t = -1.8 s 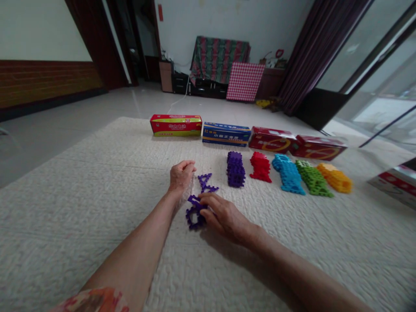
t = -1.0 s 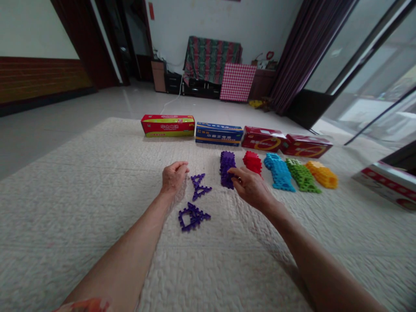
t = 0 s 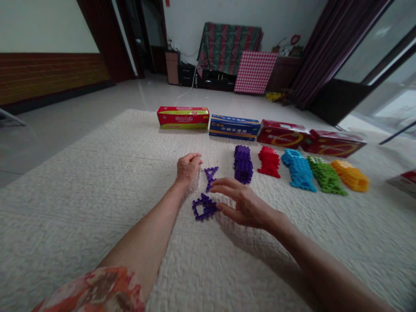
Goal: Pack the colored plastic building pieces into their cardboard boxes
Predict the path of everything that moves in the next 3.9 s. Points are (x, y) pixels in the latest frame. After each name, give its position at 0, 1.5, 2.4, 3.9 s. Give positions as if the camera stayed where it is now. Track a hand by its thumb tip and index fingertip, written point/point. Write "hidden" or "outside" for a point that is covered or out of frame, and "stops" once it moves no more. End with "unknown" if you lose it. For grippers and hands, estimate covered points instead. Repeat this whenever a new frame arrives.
purple square frame piece: (202, 208) (244, 172) stops
purple triangle piece: (211, 185) (211, 185) (210, 186) (215, 192)
left hand: (200, 158)/(202, 155) (201, 159)/(203, 156) (211, 172)/(217, 170) (202, 171)/(211, 168)
right hand: (220, 203)/(209, 194) (251, 173)/(246, 166) (217, 193)/(211, 189) (224, 197)/(216, 188)

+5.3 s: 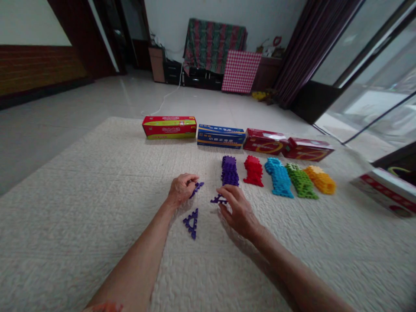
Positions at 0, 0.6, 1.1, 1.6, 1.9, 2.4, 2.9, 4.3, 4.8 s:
purple triangle piece: (192, 223) (192, 223) (192, 223) (192, 223) (192, 223) (192, 223) (192, 227) (239, 208) (235, 205)
purple triangle piece: (196, 187) (197, 186) (198, 186) (226, 194) (236, 197) (234, 198) (234, 198) hidden hidden
purple triangle piece: (220, 199) (229, 195) (231, 195) (236, 197) hidden hidden hidden hidden hidden
left hand: (193, 184)/(199, 180) (194, 185)/(196, 180) (193, 185)/(195, 185) (224, 194)/(228, 194) (231, 197)/(234, 197) (201, 193)/(205, 190) (184, 209)/(188, 208) (179, 207)/(184, 205) (180, 207)/(185, 206)
right hand: (224, 204)/(216, 191) (233, 199)/(227, 185) (236, 195)/(232, 186) (250, 185)/(246, 179) (250, 183)/(246, 178) (249, 184)/(243, 180) (218, 214)/(210, 208) (241, 209)/(234, 204) (238, 206)/(233, 201)

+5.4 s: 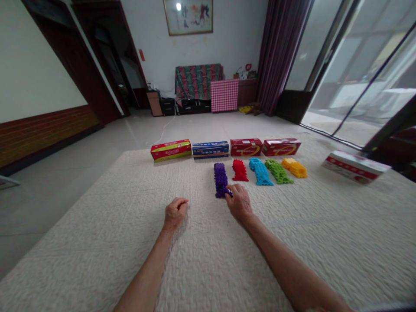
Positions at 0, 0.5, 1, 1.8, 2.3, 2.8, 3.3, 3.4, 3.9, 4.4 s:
red and yellow cardboard box: (171, 151) (171, 151) (173, 150) (167, 175) (183, 204) (183, 205) (183, 203) (183, 203) (184, 199) (185, 199)
left hand: (185, 205)/(189, 203) (176, 189)/(179, 186) (165, 155)/(166, 148) (154, 181)/(157, 181) (165, 214)/(169, 215) (164, 215)/(168, 213) (164, 215)/(168, 212) (163, 215)/(168, 213) (164, 214)/(169, 211) (157, 185)/(154, 179)
right hand: (228, 194)/(227, 189) (195, 189)/(188, 184) (193, 180)/(189, 176) (187, 173)/(181, 170) (196, 211)/(190, 199) (197, 205)/(190, 198) (197, 174)/(196, 170) (197, 166)/(198, 165) (199, 160)/(201, 166) (206, 168)/(206, 162)

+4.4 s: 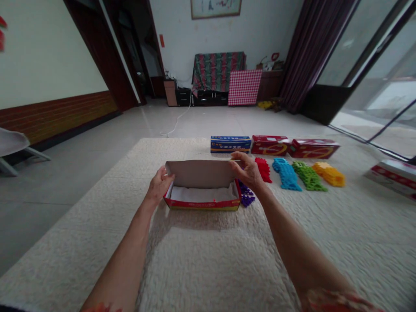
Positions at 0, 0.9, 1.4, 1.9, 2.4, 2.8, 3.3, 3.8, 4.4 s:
red and yellow cardboard box: (203, 192) (199, 170) (197, 169) (197, 168) (196, 166) (198, 165) (201, 170) stops
purple triangle piece: (248, 199) (248, 199) (248, 199) (248, 199) (248, 199) (248, 199) (248, 199) (242, 200) (245, 191)
left hand: (175, 175)/(171, 168) (177, 159)/(177, 156) (176, 161)/(175, 155) (179, 159)/(181, 159) (175, 155)/(176, 152) (181, 161)/(183, 162) (186, 163)/(189, 163) stops
right hand: (230, 162)/(231, 156) (223, 152)/(225, 141) (219, 164)/(217, 165) (220, 163)/(218, 165) (217, 163)/(215, 163) (227, 156)/(224, 155) (247, 184)/(244, 185) (247, 202)/(244, 200) (248, 193)/(245, 185)

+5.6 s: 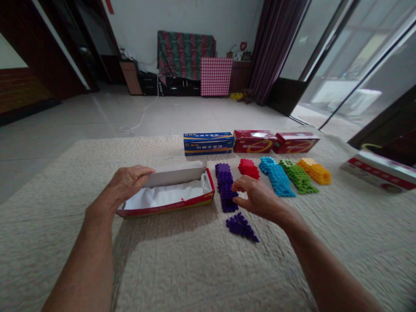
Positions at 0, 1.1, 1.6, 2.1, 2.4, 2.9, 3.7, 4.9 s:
purple square frame piece: hidden hidden hidden hidden hidden (227, 197) (216, 170) (170, 193)
purple square frame piece: (229, 199) (186, 179) (149, 195) stops
left hand: (150, 177)/(156, 174) (135, 171)/(143, 168) (132, 171)/(142, 168) (140, 170)/(152, 168) stops
right hand: (237, 198)/(234, 192) (188, 172)/(189, 172) (149, 188)/(151, 189) (174, 170)/(175, 172) (225, 176)/(225, 180) (232, 197)/(228, 191) (221, 171)/(219, 168) (181, 177)/(181, 180)

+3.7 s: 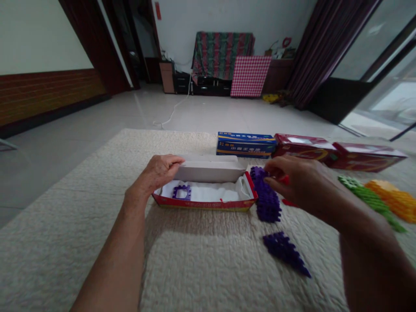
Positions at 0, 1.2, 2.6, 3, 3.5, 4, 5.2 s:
purple square frame piece: (260, 176) (203, 192) stops
purple square frame piece: hidden hidden (266, 207) (265, 207) (265, 207) (277, 200) (224, 191)
right hand: (267, 178)/(265, 175) (218, 177)/(217, 180) (272, 208)/(268, 201) (271, 208)/(269, 203) (274, 208)/(270, 206) (285, 196)/(285, 197) (228, 186)/(227, 186)

